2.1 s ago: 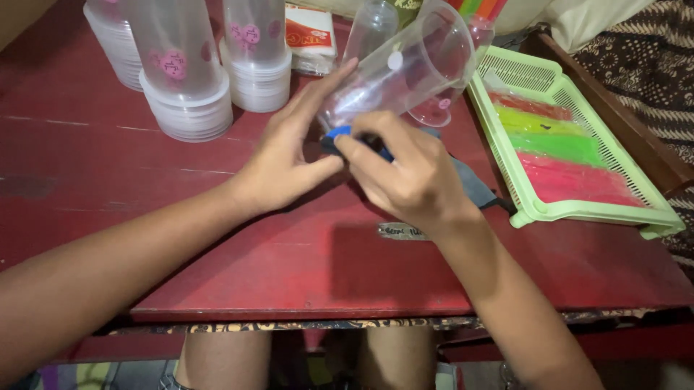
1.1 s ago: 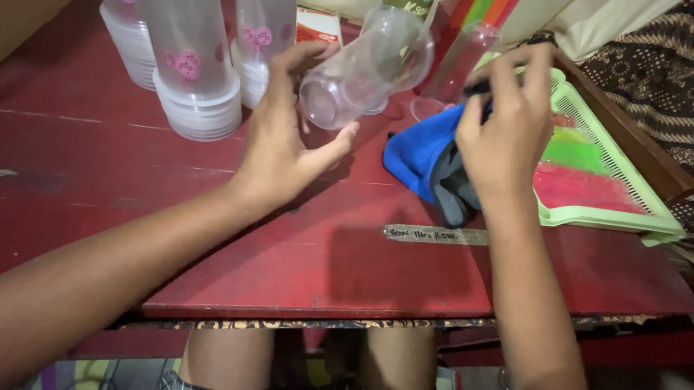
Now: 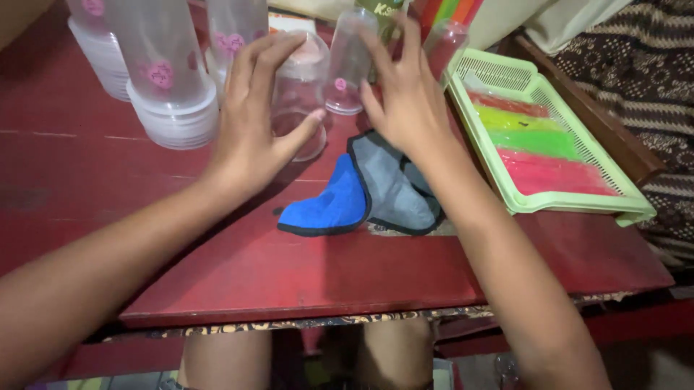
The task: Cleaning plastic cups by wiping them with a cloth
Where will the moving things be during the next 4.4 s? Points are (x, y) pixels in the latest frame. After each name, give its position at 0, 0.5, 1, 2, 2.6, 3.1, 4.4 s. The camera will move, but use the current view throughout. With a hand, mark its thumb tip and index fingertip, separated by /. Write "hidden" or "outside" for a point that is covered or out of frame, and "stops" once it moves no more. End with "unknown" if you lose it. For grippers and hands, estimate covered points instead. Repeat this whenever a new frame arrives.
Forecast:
clear plastic cup with pink sticker: (300, 95) (299, 85) (320, 70) (328, 56) (316, 45) stops
clear plastic cup with pink sticker: (349, 62) (360, 62) (377, 68) (366, 63) (369, 64) (364, 67) (369, 63)
left hand: (319, 113)/(299, 39) (304, 113)/(289, 22) (331, 96)/(321, 22) (325, 100)/(344, 30) (343, 118)/(327, 108) (338, 122)/(326, 119) (346, 139)/(345, 112)
right hand: (366, 83)/(359, 27) (361, 75)/(365, 21) (394, 73)/(396, 29) (393, 67)/(380, 16) (393, 64)/(394, 17) (375, 68)/(370, 16) (426, 63)/(463, 14)

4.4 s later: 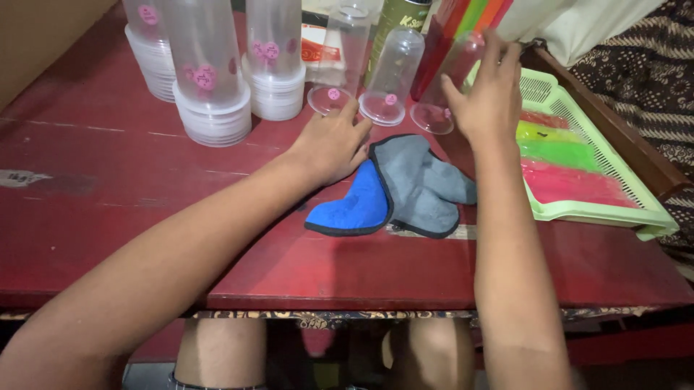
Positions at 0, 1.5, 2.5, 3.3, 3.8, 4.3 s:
clear plastic cup with pink sticker: (391, 76) (394, 82) (407, 54) (407, 54) (393, 82) (407, 67)
left hand: (367, 147)/(367, 122) (365, 143)/(358, 133) (314, 44)/outside (310, 89)/(322, 6) (347, 120)/(354, 73) (350, 128)/(349, 94)
right hand: (446, 77)/(484, 32) (401, 84)/(405, 35) (373, 104)/(375, 70) (367, 109)/(368, 83) (396, 71)/(389, 53) unknown

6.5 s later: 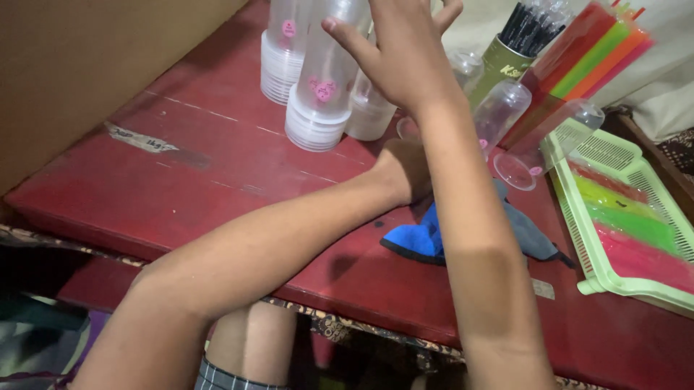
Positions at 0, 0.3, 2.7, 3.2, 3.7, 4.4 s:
tall stack of clear plastic cups: (285, 49) (285, 49) outside outside (291, 16) (318, 54)
left hand: (434, 165)/(433, 166) (436, 172)/(451, 154) (302, 55)/outside (291, 50)/outside (300, 63)/(268, 16) outside
right hand: (330, 22)/outside (344, 27)/outside outside outside unknown

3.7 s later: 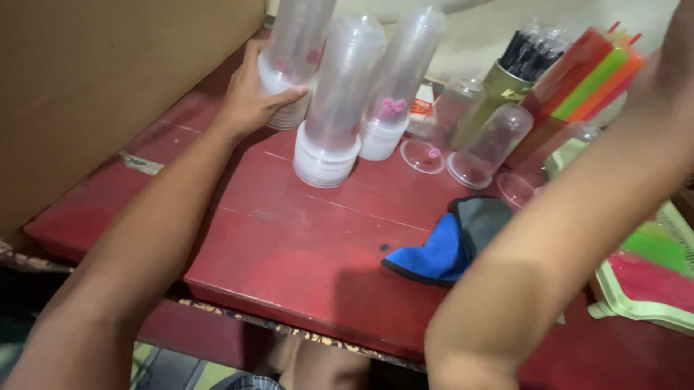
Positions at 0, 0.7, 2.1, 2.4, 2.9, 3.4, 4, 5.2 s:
blue and grey cloth: (455, 241) (455, 241) (455, 241) (455, 241) (455, 241) (455, 241) (455, 241) (509, 216)
tall stack of clear plastic cups: (295, 52) (304, 85) stops
clear plastic cup with pink sticker: hidden (518, 143) (511, 167) (574, 177) (572, 176) (474, 161) (450, 157) (472, 190)
left hand: (304, 93)/(273, 49) (271, 31)/outside (502, 203)/(499, 134) (560, 208)/(567, 146) (558, 208)/(555, 141) (476, 185)/(460, 124) (458, 173)/(433, 143) (471, 189)/(472, 179)

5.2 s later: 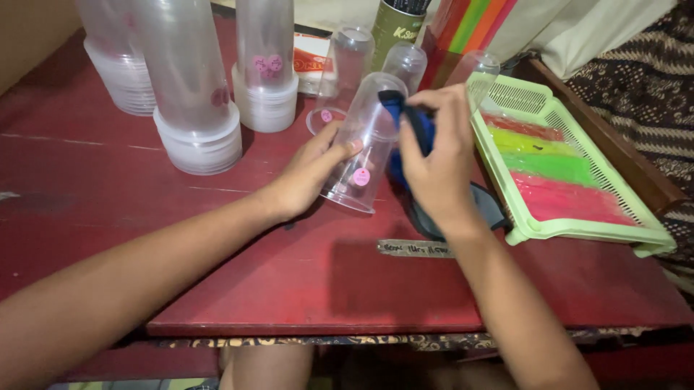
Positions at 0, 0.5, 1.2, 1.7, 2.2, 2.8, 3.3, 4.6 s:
blue and grey cloth: (418, 163) (421, 204) (420, 174) (423, 167) (413, 186) (411, 187) (427, 170) (433, 201)
clear plastic cup with pink sticker: (365, 143) (349, 123) (361, 134) (366, 144) (342, 113) (345, 125) (344, 131) (344, 133)
left hand: (360, 142)/(366, 131) (332, 112)/(350, 120) (346, 130)/(366, 120) (341, 136)/(360, 128) (323, 104)/(348, 104) (325, 118)/(347, 126) (322, 124)/(342, 132) (325, 119)/(337, 129)
right hand: (403, 117)/(409, 105) (353, 190)/(346, 177) (407, 117)/(397, 92) (420, 107)/(421, 73) (372, 137)/(364, 106) (375, 139)/(362, 114) (433, 105)/(438, 83) (397, 163)/(370, 141)

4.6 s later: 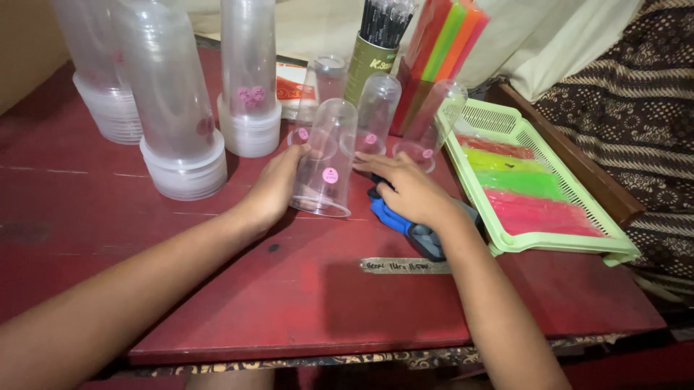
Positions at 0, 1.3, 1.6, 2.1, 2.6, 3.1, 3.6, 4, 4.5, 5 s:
blue and grey cloth: (412, 222) (406, 206) (391, 200) (425, 217) (397, 190) (404, 215) (399, 217) (402, 194) (394, 200) (400, 218)
clear plastic cup with pink sticker: (327, 158) (336, 164) (344, 156) (334, 149) (354, 167) (329, 125) (358, 134) (369, 161) (353, 146) (346, 139)
left hand: (309, 146)/(321, 155) (315, 163)/(330, 156) (325, 156)/(334, 136) (313, 150)/(324, 131) (330, 174)/(344, 140) (316, 158)/(311, 108) (336, 176)/(334, 112) (363, 218)/(358, 129) (357, 209)/(336, 122) (344, 190)/(325, 115)
right hand: (379, 186)/(353, 166) (392, 141)/(406, 118) (388, 145)/(375, 122) (344, 202)/(328, 197) (407, 135)/(410, 118) (355, 179)/(345, 166) (361, 169)/(358, 156) (423, 126)/(420, 118) (381, 148)/(372, 132) (362, 186)/(351, 178)

